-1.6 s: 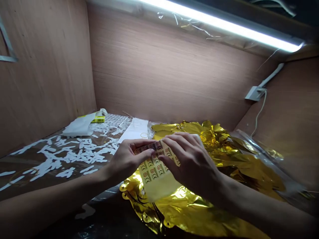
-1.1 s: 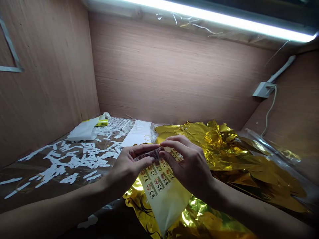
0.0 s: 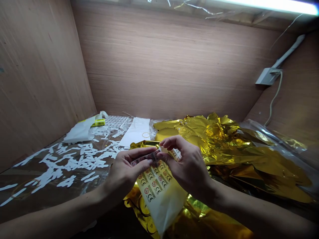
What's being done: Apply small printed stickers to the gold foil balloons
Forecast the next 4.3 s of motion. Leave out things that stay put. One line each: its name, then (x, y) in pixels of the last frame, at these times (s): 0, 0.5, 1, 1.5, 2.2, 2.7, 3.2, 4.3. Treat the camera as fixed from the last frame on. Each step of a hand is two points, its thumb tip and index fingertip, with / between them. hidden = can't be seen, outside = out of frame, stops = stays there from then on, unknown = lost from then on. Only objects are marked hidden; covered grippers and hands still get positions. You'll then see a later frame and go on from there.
printed sticker sheet: (160, 188) (159, 185) (161, 184) (159, 176) (151, 184) (151, 193) (153, 193) (150, 188)
left hand: (157, 159)/(157, 149) (157, 160)/(158, 150) (157, 159)/(157, 149) (158, 158)/(152, 146) (154, 158)/(150, 143) (155, 160)/(150, 152) (154, 161)/(156, 152) (154, 157)/(155, 159)
right hand: (161, 152)/(163, 149) (164, 153)/(164, 150) (163, 152)/(166, 146) (166, 152)/(164, 150) (163, 155)/(157, 146) (156, 160)/(154, 153) (157, 159)/(155, 155) (161, 159)/(156, 157)

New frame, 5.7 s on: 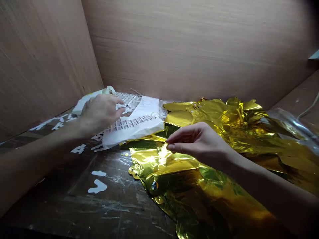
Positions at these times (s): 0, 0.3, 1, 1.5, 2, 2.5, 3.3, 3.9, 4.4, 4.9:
printed sticker sheet: (134, 129) (130, 129) (130, 129) (130, 129) (130, 129) (130, 129) (130, 129) (130, 113) (173, 128) (194, 138)
gold foil balloon: (209, 189) (209, 189) (209, 189) (209, 189) (209, 189) (209, 189) (229, 174) (223, 165) (223, 165) hidden
small printed sticker: (167, 144) (180, 143) (169, 174) (167, 175) (165, 169) hidden hidden hidden hidden hidden
left hand: (130, 112)/(130, 110) (164, 182)/(172, 185) (162, 188)/(167, 179) (161, 189)/(168, 180) (160, 194)/(165, 174) (161, 178)/(167, 159) (158, 184)/(166, 162) (161, 173)/(162, 155) (154, 125)/(149, 111) (165, 155)/(170, 145)
right hand: (167, 151)/(165, 145) (180, 146)/(180, 146) (172, 178)/(169, 181) (170, 180)/(166, 179) (166, 170)/(169, 169) (176, 177)/(166, 155) (192, 137)/(182, 132) (135, 108)/(136, 102) (192, 125)/(189, 111) (176, 152)/(173, 142)

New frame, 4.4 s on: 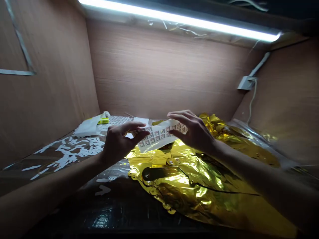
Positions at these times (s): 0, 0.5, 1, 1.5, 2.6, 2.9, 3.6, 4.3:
printed sticker sheet: (159, 135) (171, 138) (170, 139) (164, 141) (153, 131) (156, 129) (160, 140) (158, 140)
small printed sticker: hidden hidden hidden (157, 142) (169, 139) (161, 173) (162, 178) (160, 174)
left hand: (148, 134)/(145, 126) (157, 152)/(158, 143) (158, 151)/(158, 141) (159, 151)/(164, 134) (147, 137)/(145, 126) (149, 147)/(154, 148) (156, 176)/(157, 163) (154, 184)/(157, 161)
right hand: (171, 132)/(168, 124) (162, 146)/(159, 140) (161, 143)/(161, 141) (158, 146)/(158, 143) (170, 145)/(170, 145) (159, 180)/(163, 175) (162, 182)/(164, 180) (161, 176)/(161, 170)

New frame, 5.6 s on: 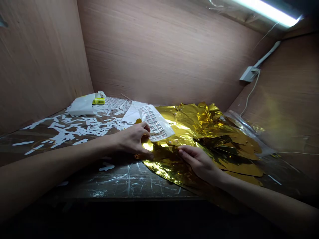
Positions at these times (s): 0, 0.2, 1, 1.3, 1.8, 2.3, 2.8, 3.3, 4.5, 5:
printed sticker sheet: (155, 123) (155, 124) (155, 107) (157, 114) (158, 124) (162, 140) (163, 146) (162, 149) (163, 150) (147, 117)
small printed sticker: hidden hidden hidden hidden hidden hidden hidden hidden (161, 128) (165, 137)
left hand: (151, 157)/(150, 144) (151, 158)/(147, 144) (155, 131)/(148, 123) (155, 125)/(155, 112) (160, 124)/(164, 117) (160, 128)/(158, 130) (160, 130)/(160, 133) (161, 130)/(162, 134) (160, 131)/(155, 135) (139, 101)/(139, 105)
right hand: (178, 155)/(174, 159) (190, 170)/(178, 155) (156, 134)/(154, 107) (154, 129)/(155, 108) (160, 127)/(159, 128) (163, 126)/(160, 123) (162, 130)/(157, 126) (163, 131)/(160, 129) (160, 129)/(159, 132) (164, 139)/(165, 142)

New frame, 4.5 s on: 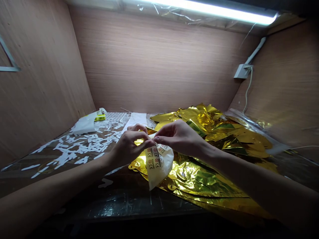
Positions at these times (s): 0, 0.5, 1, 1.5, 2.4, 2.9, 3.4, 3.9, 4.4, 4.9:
printed sticker sheet: (158, 161) (142, 129) (141, 129) (142, 130) (143, 130) (143, 130) (139, 129) (125, 119) (145, 141) (153, 145)
gold foil balloon: (199, 174) (199, 174) (199, 174) (199, 174) (199, 174) (198, 172) (198, 170) (189, 161) (200, 169) (200, 169)
small printed sticker: (154, 139) (158, 148) (161, 158) (161, 158) (161, 161) hidden hidden hidden hidden hidden
left hand: (154, 142)/(150, 146) (132, 115)/(133, 118) (132, 114)/(132, 117) (134, 115)/(133, 118) (133, 115)/(133, 118) (133, 118)/(135, 121) (130, 117)/(131, 119) (121, 109)/(123, 111) (145, 129)/(144, 116) (151, 142)/(153, 128)
right hand: (153, 140)/(153, 143) (157, 150)/(159, 153) (160, 161)/(162, 163) (161, 159)/(163, 161) (160, 164)/(161, 162) (156, 159)/(157, 150) (158, 153)/(159, 154) (163, 147)/(157, 145) (147, 136)/(149, 120) (152, 139)/(153, 126)

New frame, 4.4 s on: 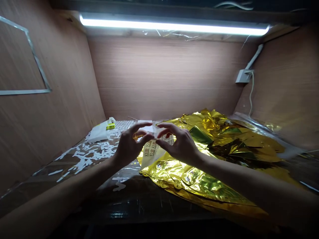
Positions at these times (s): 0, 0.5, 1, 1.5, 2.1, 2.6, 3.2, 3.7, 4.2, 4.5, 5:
printed sticker sheet: (155, 146) (162, 149) (165, 156) (166, 153) (166, 158) (166, 156) (123, 125) (124, 129) stops
small printed sticker: hidden hidden hidden hidden hidden (162, 142) (152, 150) (141, 154) stops
left hand: (154, 136)/(152, 124) (160, 147)/(161, 135) (162, 144)/(164, 146) (161, 144)/(165, 144) (160, 143)/(159, 145) (157, 141)/(154, 145) (115, 125)/(111, 122) (137, 157)/(140, 153) (141, 162)/(140, 156) stops
right hand: (156, 141)/(156, 127) (161, 144)/(160, 132) (165, 146)/(165, 133) (164, 145)/(170, 132) (163, 146)/(169, 132) (163, 143)/(170, 135) (151, 152)/(157, 140) (141, 155)/(145, 145) (143, 154)/(145, 147) stops

